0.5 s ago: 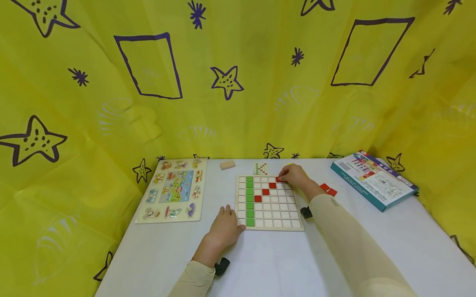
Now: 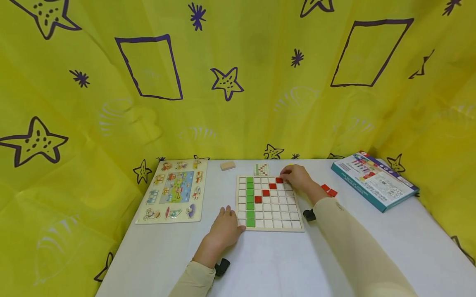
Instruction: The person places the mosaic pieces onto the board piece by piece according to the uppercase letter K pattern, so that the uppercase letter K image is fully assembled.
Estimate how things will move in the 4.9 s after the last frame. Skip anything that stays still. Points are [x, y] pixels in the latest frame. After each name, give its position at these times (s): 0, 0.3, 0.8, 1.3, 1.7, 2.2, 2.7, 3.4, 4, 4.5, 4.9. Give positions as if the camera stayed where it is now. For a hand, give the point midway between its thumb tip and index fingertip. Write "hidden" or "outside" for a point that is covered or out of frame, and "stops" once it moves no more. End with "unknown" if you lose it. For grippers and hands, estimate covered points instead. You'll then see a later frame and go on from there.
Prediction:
red square mosaic tile: [332, 193] [332, 193] [332, 193] [333, 193] [331, 192] [332, 190] [305, 188] [272, 202] [267, 205] stops
right hand: [285, 176] [296, 175] [322, 180] [335, 189] [335, 192] [333, 189] [308, 188] [275, 200] [269, 205] stops

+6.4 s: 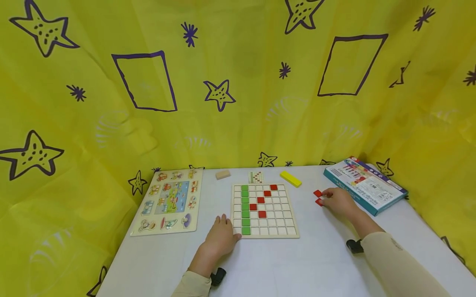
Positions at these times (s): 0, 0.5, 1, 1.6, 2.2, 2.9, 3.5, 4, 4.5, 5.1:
red square mosaic tile: [320, 201] [320, 201] [319, 200] [301, 202] [276, 215] [271, 221] stops
right hand: [325, 199] [324, 202] [322, 202] [304, 202] [279, 213] [275, 220] [275, 221] [277, 217] [294, 202] [317, 190]

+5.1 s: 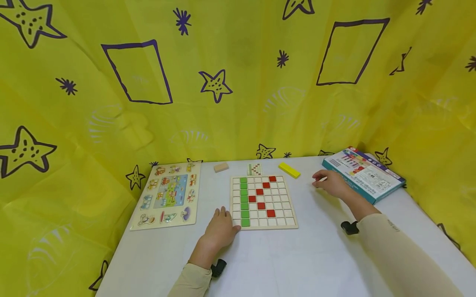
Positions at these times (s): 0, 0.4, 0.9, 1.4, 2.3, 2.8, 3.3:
red square mosaic tile: [317, 184] [316, 184] [316, 183] [317, 183] [291, 199] [282, 215] hidden
right hand: [316, 181] [321, 181] [321, 185] [321, 184] [295, 200] [285, 215] unknown

